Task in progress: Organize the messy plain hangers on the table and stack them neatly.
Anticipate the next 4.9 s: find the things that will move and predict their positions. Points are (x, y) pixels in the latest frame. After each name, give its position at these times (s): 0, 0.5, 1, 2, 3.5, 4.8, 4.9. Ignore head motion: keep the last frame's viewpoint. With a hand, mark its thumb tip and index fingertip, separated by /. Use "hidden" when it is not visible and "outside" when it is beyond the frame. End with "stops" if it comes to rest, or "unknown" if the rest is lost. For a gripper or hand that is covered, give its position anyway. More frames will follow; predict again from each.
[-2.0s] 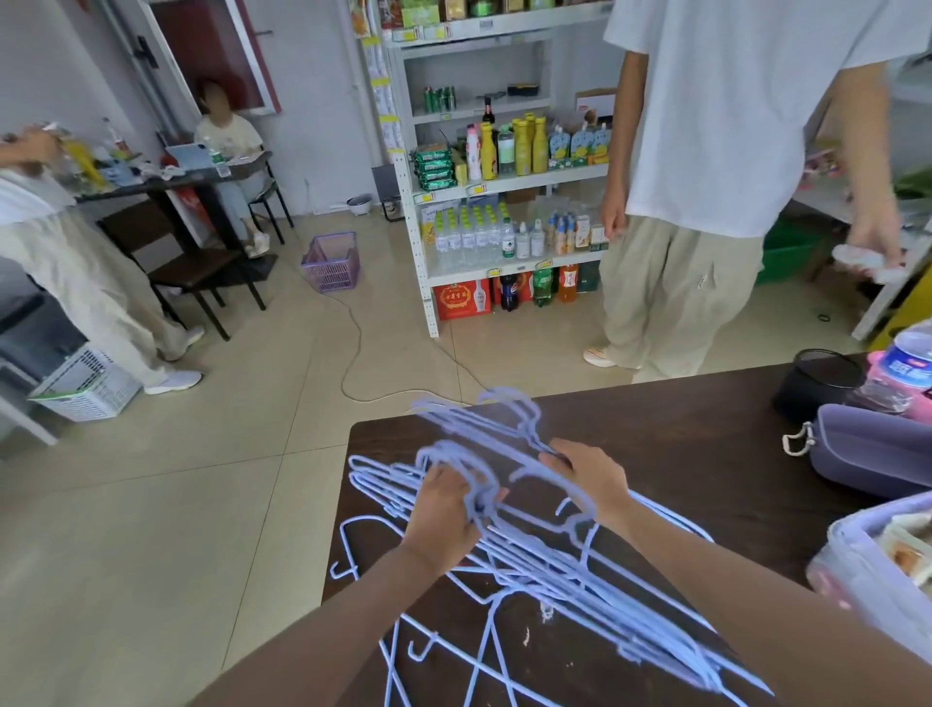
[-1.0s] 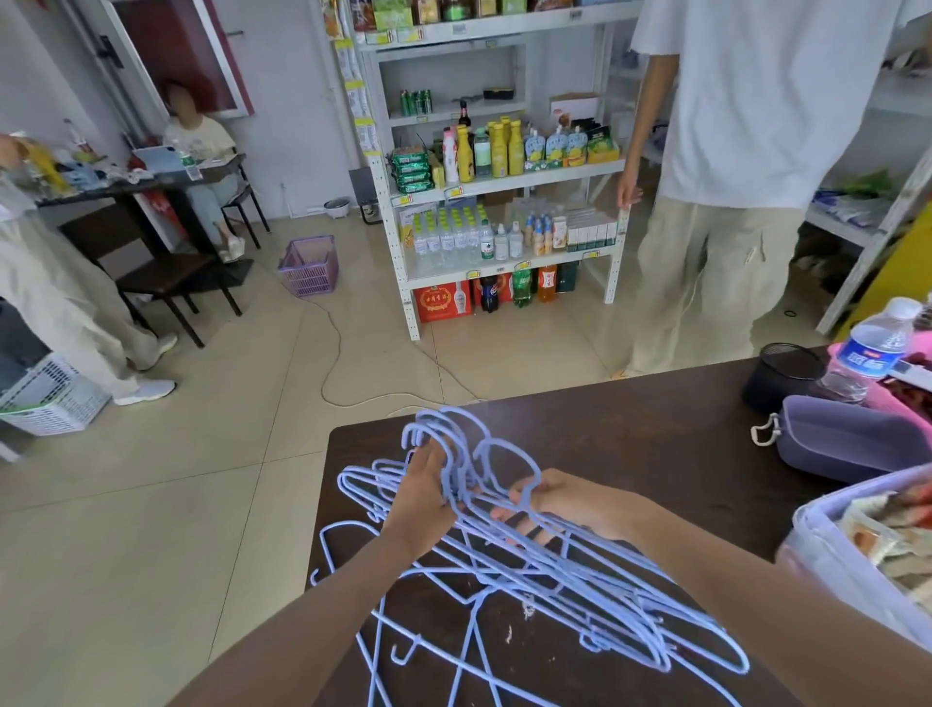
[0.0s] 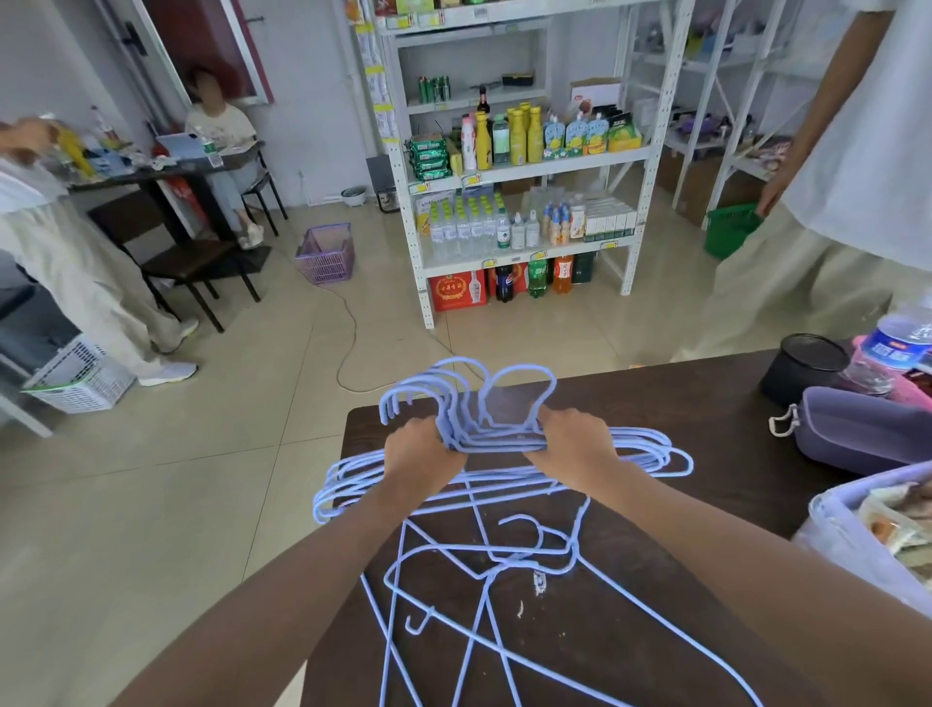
bunch of light blue plastic hangers: (492, 466) (501, 506) (514, 484) (570, 591) (433, 604) (440, 621) (444, 627)
left hand: (451, 434)/(444, 455) (504, 454)/(503, 444) (492, 442)/(482, 429) (463, 527)/(457, 493) (425, 481)/(438, 470) (410, 540)/(423, 527) (410, 547)/(431, 530)
right hand: (527, 437)/(529, 416) (504, 465)/(500, 435) (528, 434)/(523, 422) (572, 537)/(579, 528) (487, 600)/(489, 610) (501, 671)/(531, 662) (494, 677)/(528, 668)

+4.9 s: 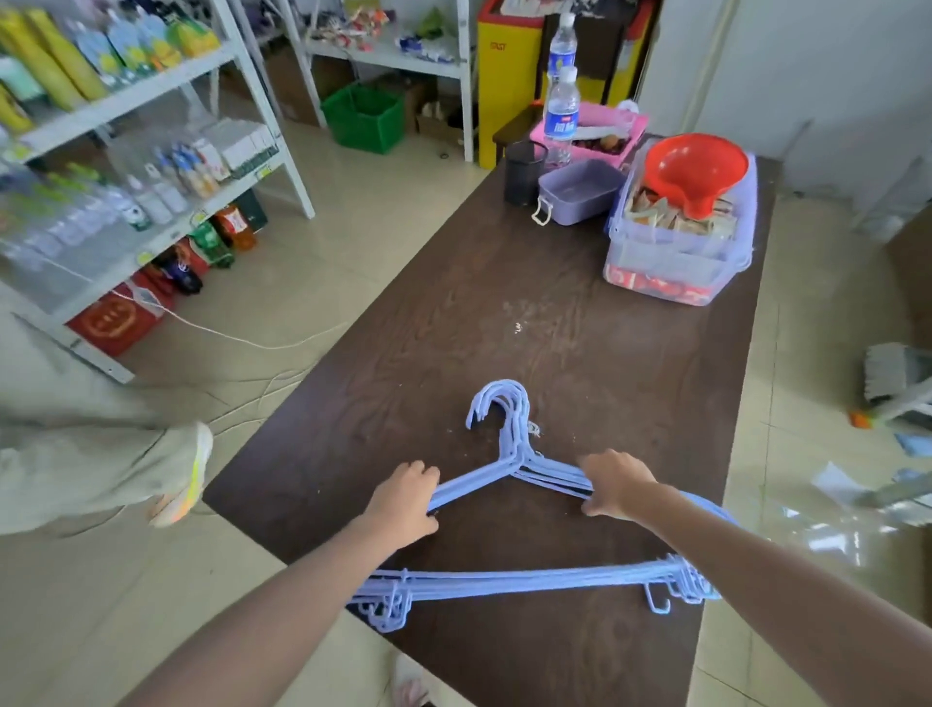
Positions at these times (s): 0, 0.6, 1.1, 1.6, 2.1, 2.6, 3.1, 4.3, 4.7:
bunch of light blue plastic hangers: (521, 522) (522, 493) (525, 416) (524, 434) (521, 427) (525, 444) stops
left hand: (435, 512)/(431, 484) (427, 455)/(430, 441) (434, 401)/(437, 369) (539, 443)/(540, 362) (513, 431)/(511, 346) (508, 437)/(496, 389) (484, 439)/(459, 393) (499, 417)/(475, 395) (499, 410)/(480, 399)
right hand: (584, 500)/(587, 474) (586, 476)/(595, 467) (595, 423)/(591, 382) (527, 439)/(540, 354) (545, 441)/(554, 352) (548, 448)/(569, 420) (561, 447)/(585, 407) (573, 424)/(588, 405) (585, 404)/(582, 409)

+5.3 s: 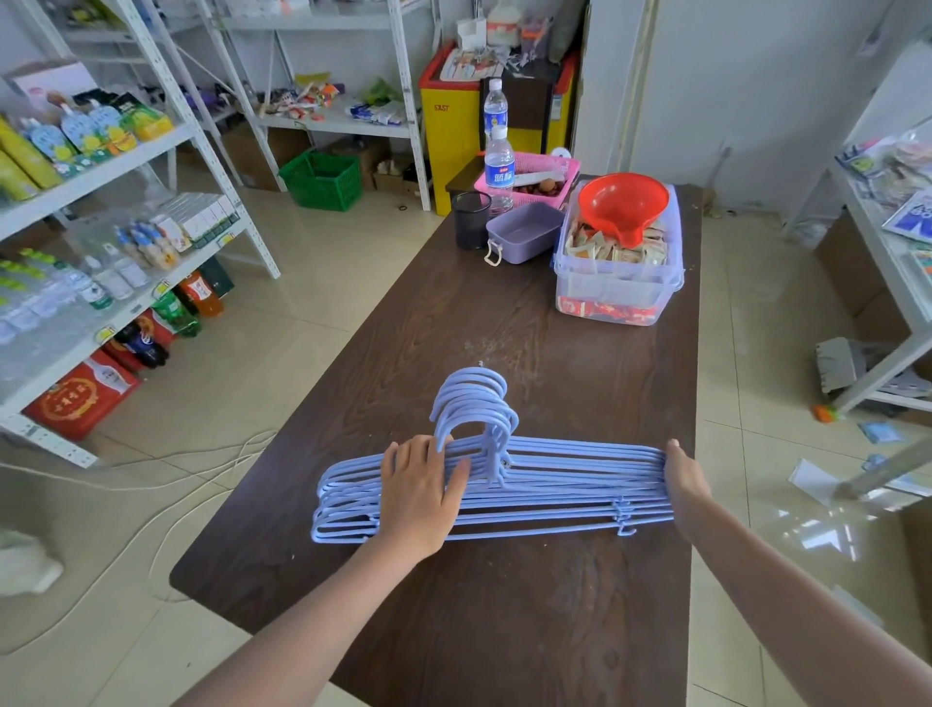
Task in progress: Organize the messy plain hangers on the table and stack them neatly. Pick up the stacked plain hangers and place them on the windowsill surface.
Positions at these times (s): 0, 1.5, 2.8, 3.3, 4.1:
bunch of light blue plastic hangers: (495, 480) (540, 448) hidden hidden hidden
left hand: (458, 460)/(446, 436) (529, 369)/(490, 408) unknown
right hand: (668, 443)/(646, 465) (606, 395)/(658, 440) unknown

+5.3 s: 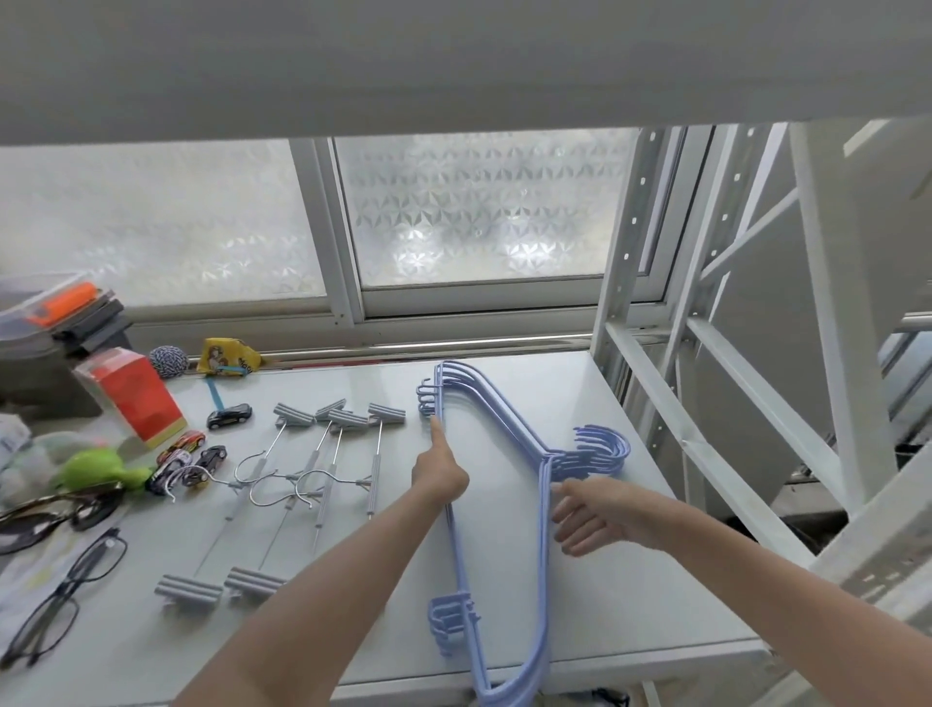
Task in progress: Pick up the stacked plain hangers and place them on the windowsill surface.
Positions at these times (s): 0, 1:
left hand: (448, 470)/(430, 411) (462, 447)/(453, 451)
right hand: (549, 489)/(550, 521) (531, 491)/(544, 469)

